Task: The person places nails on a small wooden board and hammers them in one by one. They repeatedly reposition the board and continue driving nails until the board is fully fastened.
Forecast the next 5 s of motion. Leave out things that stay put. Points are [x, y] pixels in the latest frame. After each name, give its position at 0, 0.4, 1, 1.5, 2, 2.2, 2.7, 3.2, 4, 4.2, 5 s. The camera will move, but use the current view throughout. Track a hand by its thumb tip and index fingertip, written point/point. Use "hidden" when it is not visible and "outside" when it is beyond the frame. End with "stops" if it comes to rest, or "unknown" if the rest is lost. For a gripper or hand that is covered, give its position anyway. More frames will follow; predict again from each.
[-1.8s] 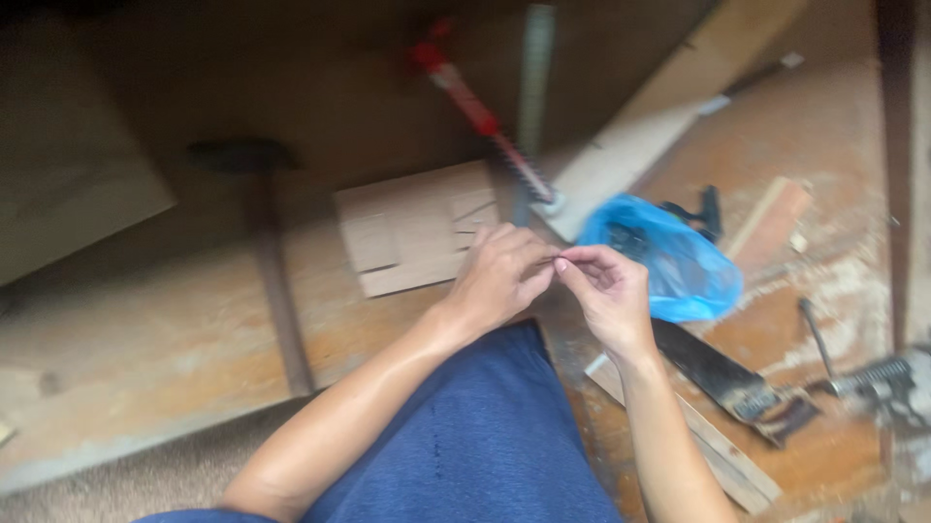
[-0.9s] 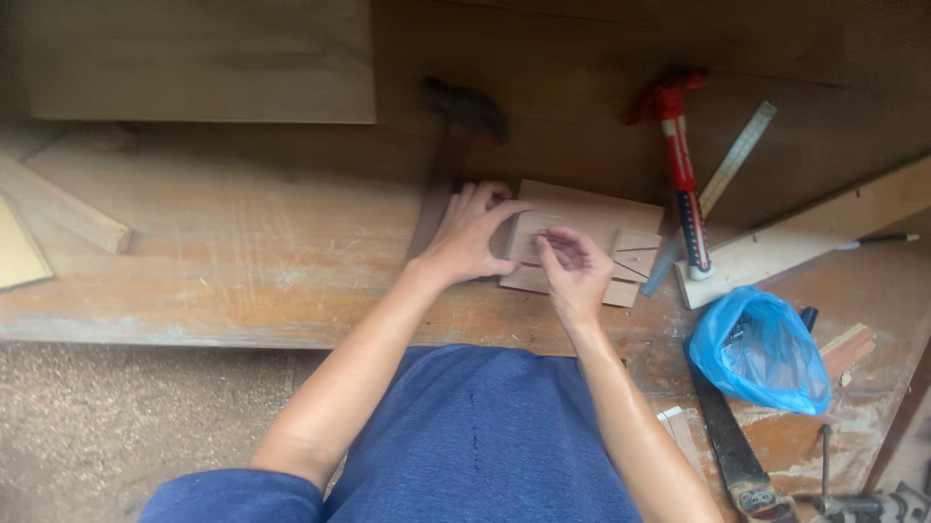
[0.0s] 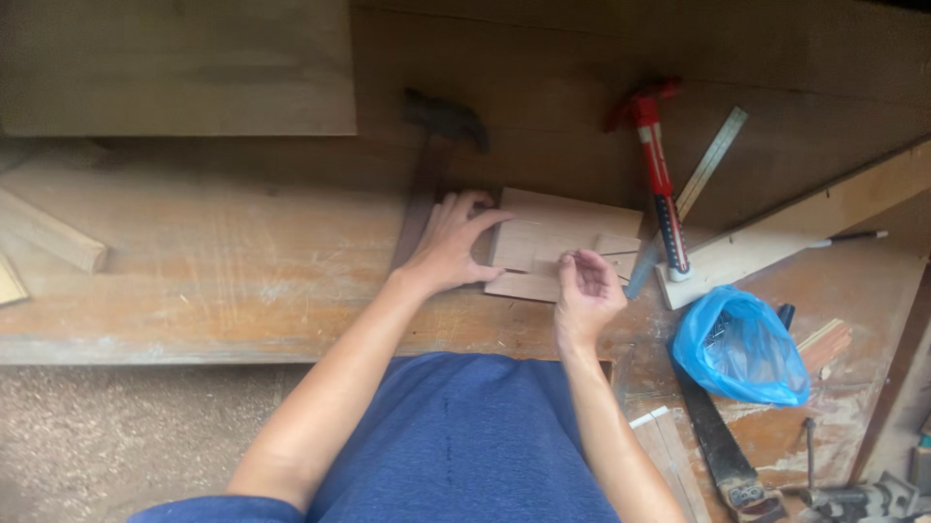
red claw hammer: [658, 174] [658, 174] [658, 174] [658, 174] [658, 174] [658, 174] [658, 174] [658, 174] [662, 166] [680, 168] [574, 312]
small metal nail: [557, 261] [661, 269] [530, 255] [513, 241] [547, 238] [554, 239] [569, 248] [581, 255] [581, 270] [570, 272] [498, 348]
left hand: [498, 276]/[508, 217] [504, 275]/[512, 213] [501, 274]/[511, 215] [501, 274]/[513, 214] [512, 272]/[519, 240] [516, 256]/[520, 240] [522, 259]/[525, 246] [519, 250]/[519, 242] [515, 245]/[515, 241] [515, 245]/[513, 240] [516, 243]/[517, 233]
right hand: [565, 260]/[576, 252] [563, 267]/[572, 257] [527, 253]/[529, 244] [527, 252]/[528, 245] [521, 252]/[526, 241] [519, 252]/[530, 244] [524, 252]/[539, 248] [526, 254]/[538, 240] [652, 182]/[666, 168] [667, 177]/[673, 181] [562, 312]/[568, 318]

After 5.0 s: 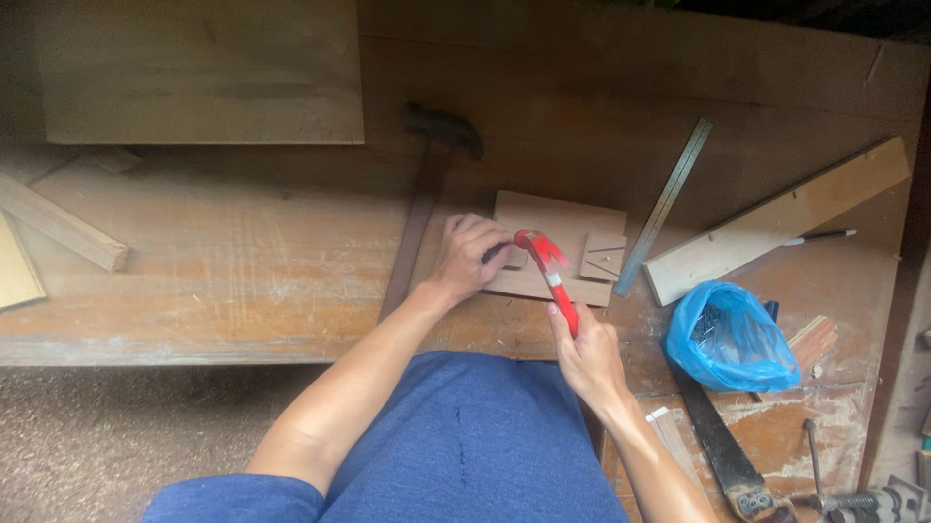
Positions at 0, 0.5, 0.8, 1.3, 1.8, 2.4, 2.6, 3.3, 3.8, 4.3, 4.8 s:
red claw hammer: [566, 305] [564, 304] [565, 301] [561, 301] [588, 304] [590, 274] [598, 272] [569, 210] [569, 210] [559, 216] [561, 217]
small metal nail: [512, 241] [515, 234] [522, 197] stops
small plain wooden block: [512, 247] [512, 247] [512, 247] [512, 247] [512, 247] [512, 212] [514, 206] stops
left hand: [509, 249]/[509, 239] [509, 243]/[509, 236] [511, 259]/[512, 231] [517, 266]/[518, 214] [516, 268]/[520, 215] [520, 235]/[522, 181] [516, 241]/[519, 156] [510, 237]/[513, 175] [503, 236]/[512, 172] [497, 235]/[503, 181] [496, 233]/[500, 181]
right hand: [554, 309]/[560, 317] [551, 308]/[553, 314] [552, 304]/[556, 313] [552, 307]/[555, 319] [567, 313]/[566, 306] [578, 270]/[579, 282] [573, 270]/[581, 283] [522, 233]/[550, 226] [525, 237]/[553, 231] [518, 241]/[540, 228] [520, 242]/[540, 231]

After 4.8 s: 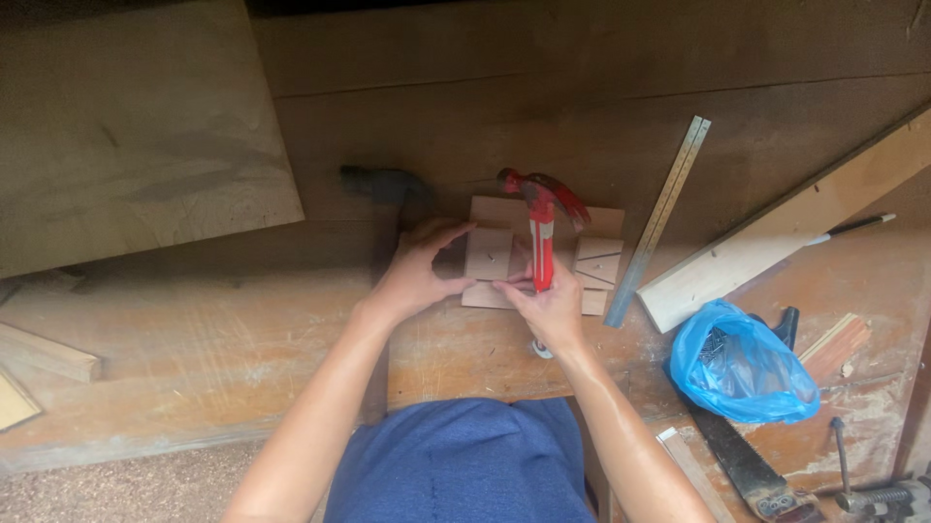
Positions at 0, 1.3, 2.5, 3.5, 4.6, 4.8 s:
red claw hammer: [543, 261] [543, 261] [553, 304] [619, 329] [630, 397] [540, 310]
left hand: [470, 283]/[470, 224] [471, 287]/[473, 219] [487, 264]/[488, 213] [485, 261]/[490, 210] [488, 271]/[489, 214] [486, 269]/[490, 214]
right hand: [500, 285]/[523, 270] [500, 282]/[521, 266] [541, 313]/[552, 309] [589, 348]/[594, 308] [572, 370]/[576, 336] [530, 314]/[535, 309]

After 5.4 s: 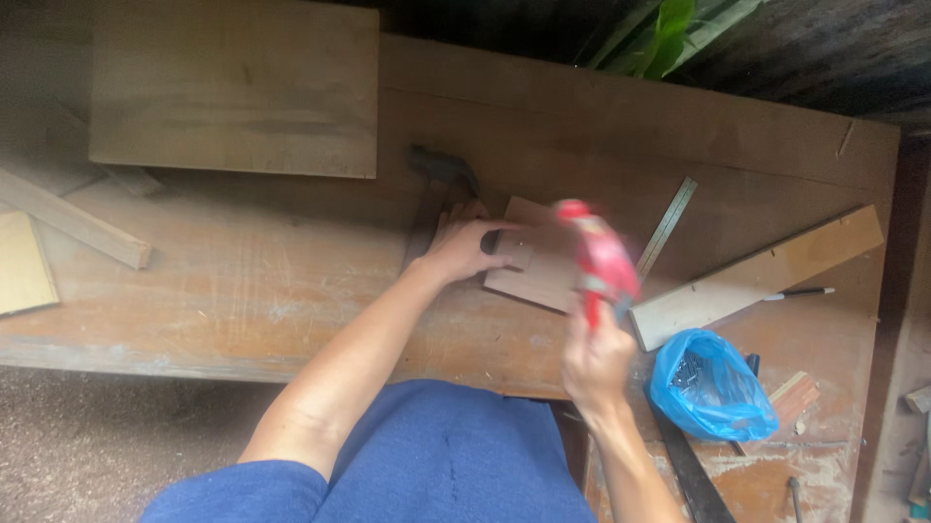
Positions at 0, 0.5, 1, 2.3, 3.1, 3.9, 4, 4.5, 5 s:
red claw hammer: [594, 305] [602, 316] [592, 304] [583, 303] [594, 312] [576, 327] [577, 333] [576, 337] [617, 326]
small wooden board: [554, 257] [554, 257] [550, 263] [557, 264] [503, 282] [500, 263] [496, 255] stops
small metal nail: [519, 244] [519, 244] [519, 248] hidden hidden hidden hidden hidden [539, 265]
small plain wooden block: [514, 248] [514, 248] [514, 248] [518, 248] [516, 240] [545, 272] [541, 270] stops
left hand: [507, 268]/[520, 230] [507, 269]/[520, 229] [517, 284]/[487, 198] [530, 278]/[503, 225] [517, 264]/[513, 215] [531, 295]/[548, 246] [523, 294]/[545, 244] [541, 282]/[544, 237] [541, 285]/[546, 236]
right hand: [575, 313]/[574, 308] [576, 312]/[582, 300] [577, 300]/[580, 289] [573, 294]/[565, 316] [580, 302]/[577, 312] [568, 316]/[559, 325] [570, 319]/[562, 329] [572, 323]/[561, 339] [611, 324]/[592, 331]

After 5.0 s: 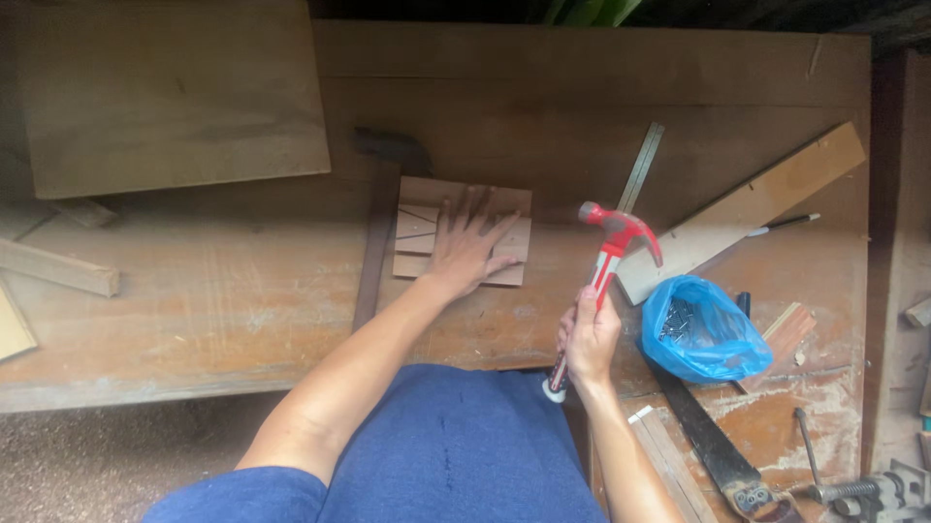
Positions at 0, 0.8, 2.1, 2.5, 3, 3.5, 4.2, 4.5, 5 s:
red claw hammer: [595, 295] [591, 299] [555, 307] [570, 306] [543, 313] [568, 297] [559, 304] [542, 305] [581, 309]
left hand: [516, 263]/[515, 211] [513, 265]/[507, 215] [515, 266]/[510, 214] [512, 270]/[505, 217] [515, 271]/[496, 216] [510, 286]/[496, 216] [511, 271]/[510, 217] [510, 273]/[502, 209] [511, 271]/[501, 211]
right hand: [588, 293]/[572, 303] [583, 297]/[571, 306] [546, 306]/[546, 300] [555, 312]/[566, 287] [536, 309]/[541, 305] [554, 304]/[557, 304] [548, 307]/[552, 309] [535, 309]/[539, 309] [561, 317]/[569, 306]

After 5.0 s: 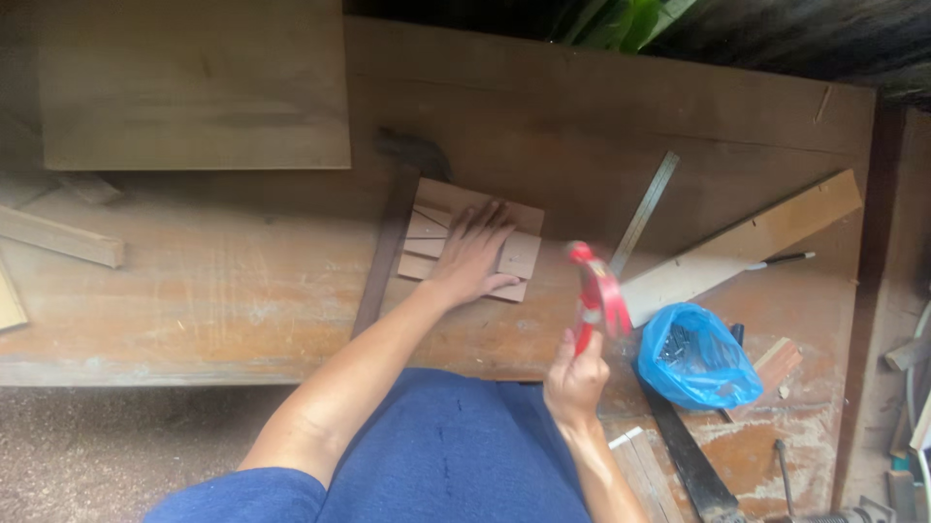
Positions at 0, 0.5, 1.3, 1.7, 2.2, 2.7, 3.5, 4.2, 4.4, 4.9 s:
red claw hammer: [588, 328] [541, 318] [581, 316] [601, 316] [561, 316] [655, 333] [589, 308] [572, 308] [553, 312] [545, 286]
small wooden board: [471, 240] [471, 240] [488, 241] [495, 242] [486, 246] [490, 244] [490, 244] [490, 244] [490, 244] [508, 232]
small metal nail: [518, 256] hidden hidden [543, 233] [541, 236] [540, 238] [540, 238] hidden hidden hidden
small plain wooden block: [518, 256] [518, 256] [538, 233] [545, 235] [535, 238] [540, 239] [540, 239] [540, 239] [540, 239] [557, 229]
left hand: [518, 284]/[512, 224] [518, 284]/[511, 224] [541, 266]/[515, 202] [506, 269]/[484, 200] [531, 275]/[529, 216] [527, 271]/[523, 213] [526, 270]/[523, 217] [526, 268]/[523, 213] [511, 280]/[522, 209] [479, 262]/[458, 219]
right hand: [567, 335]/[576, 324] [536, 332]/[540, 334] [570, 327]/[572, 313] [576, 327]/[576, 331] [552, 321]/[554, 329] [615, 342]/[612, 330] [567, 319]/[567, 324] [557, 328]/[559, 328] [551, 323]/[551, 327] [534, 297]/[533, 313]

